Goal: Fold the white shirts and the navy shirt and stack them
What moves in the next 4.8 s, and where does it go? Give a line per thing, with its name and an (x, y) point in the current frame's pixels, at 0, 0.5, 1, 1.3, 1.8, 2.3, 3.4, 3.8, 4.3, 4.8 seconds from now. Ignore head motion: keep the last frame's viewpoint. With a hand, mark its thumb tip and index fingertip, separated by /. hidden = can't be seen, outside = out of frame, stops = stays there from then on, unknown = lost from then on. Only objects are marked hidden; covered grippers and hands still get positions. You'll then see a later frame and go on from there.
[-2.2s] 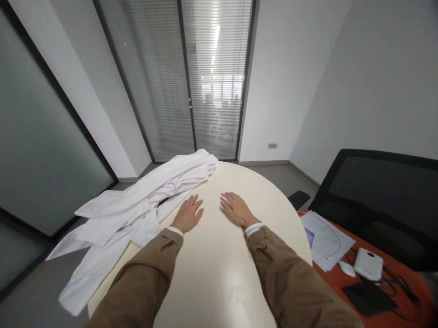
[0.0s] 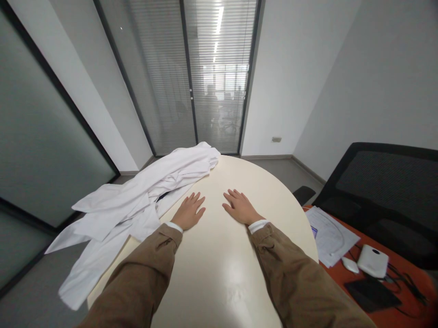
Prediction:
white button-up shirt: (165, 179) (165, 179) (163, 181) (171, 175) (184, 209) (201, 215) (210, 242) (205, 240) (201, 234) (204, 241)
left hand: (204, 209)/(205, 198) (198, 194)/(199, 184) (164, 181)/(164, 177) (173, 179)/(174, 177) (227, 223)/(226, 223) (218, 224)/(213, 203) (216, 204)/(215, 193) (202, 198)/(209, 197) (191, 194)/(193, 192) (206, 208)/(207, 209)

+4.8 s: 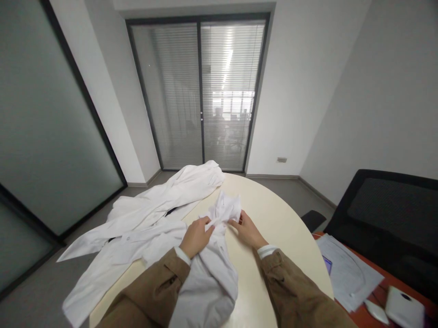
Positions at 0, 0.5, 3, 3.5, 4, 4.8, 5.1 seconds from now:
white button-up shirt: (211, 262) (197, 225) (222, 242) (227, 243) (232, 260) (229, 267) (228, 258)
left hand: (215, 227)/(215, 228) (183, 191)/(184, 191) (195, 221)/(200, 217) (173, 205)/(172, 197) outside/(229, 323) (213, 226)/(213, 225) (213, 222)/(214, 213)
right hand: (229, 219)/(230, 208) (264, 187)/(259, 184) (255, 215)/(256, 200) (261, 214)/(271, 198) (258, 249)/(256, 232) (242, 237)/(243, 218) (236, 239)/(239, 209)

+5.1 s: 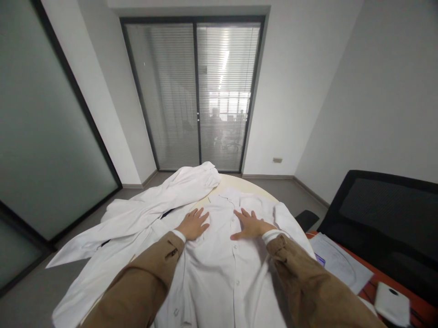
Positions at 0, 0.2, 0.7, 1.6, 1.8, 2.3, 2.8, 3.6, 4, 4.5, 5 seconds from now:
white button-up shirt: (223, 261) (222, 256) (221, 253) (216, 259) (217, 263) (217, 267) (218, 275) (224, 267) (221, 262) (216, 258) (219, 261)
left hand: (208, 225)/(209, 215) (207, 220)/(206, 213) (205, 218)/(212, 212) (183, 230)/(177, 215) (173, 224)/(173, 216) (161, 217)/(165, 217) (204, 219)/(205, 205) (202, 234)/(197, 229) (201, 241)/(210, 237) (189, 232)/(191, 230) (188, 236)/(184, 231)
right hand: (231, 241)/(234, 211) (230, 235)/(235, 210) (219, 210)/(221, 199) (206, 233)/(212, 208) (207, 244)/(213, 215) (211, 255)/(211, 223) (212, 211)/(205, 216) (227, 222)/(231, 214) (200, 216)/(204, 200) (210, 190)/(209, 188) (219, 209)/(219, 202)

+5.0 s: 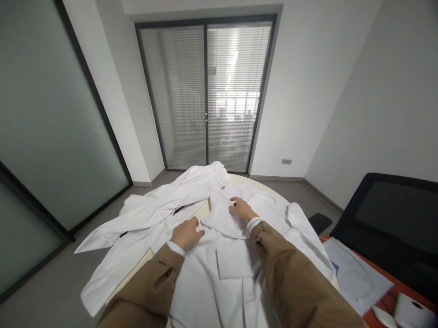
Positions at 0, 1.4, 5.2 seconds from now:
white button-up shirt: (231, 257) (240, 264) (248, 265)
left hand: (201, 231)/(198, 226) (197, 208)/(197, 214) (225, 237)/(224, 222)
right hand: (230, 207)/(230, 201) (254, 225)/(253, 226) (288, 229)/(289, 228)

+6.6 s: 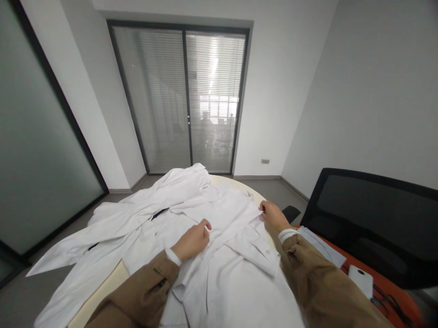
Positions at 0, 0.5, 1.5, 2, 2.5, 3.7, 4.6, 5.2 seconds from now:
white button-up shirt: (227, 257) (224, 253) (225, 239) (227, 248) (224, 254) (230, 259) (218, 246) (216, 244)
left hand: (206, 233)/(210, 230) (200, 232)/(204, 224) (203, 226)/(206, 226) (205, 234)/(208, 225) (202, 260)/(209, 239) (198, 228)/(199, 218) (199, 227)/(205, 223) (204, 235)/(210, 235)
right hand: (265, 214)/(261, 212) (259, 201)/(256, 204) (251, 188)/(252, 189) (259, 200)/(258, 201) (232, 216)/(236, 206) unknown

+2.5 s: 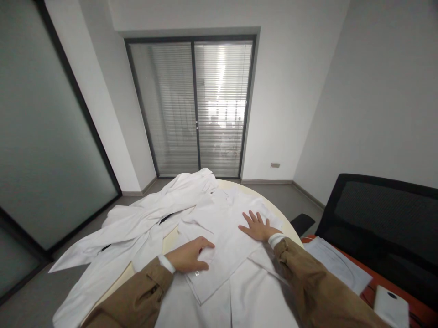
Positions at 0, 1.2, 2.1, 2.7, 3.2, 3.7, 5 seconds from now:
white button-up shirt: (229, 264) (236, 269) (224, 254) (222, 252) (224, 255) (233, 264) (222, 259)
left hand: (207, 269)/(214, 247) (203, 235)/(205, 225) (204, 233)/(211, 230) (209, 243)/(215, 243) (208, 248)/(212, 229) (214, 267)/(214, 245) (195, 218)/(196, 212)

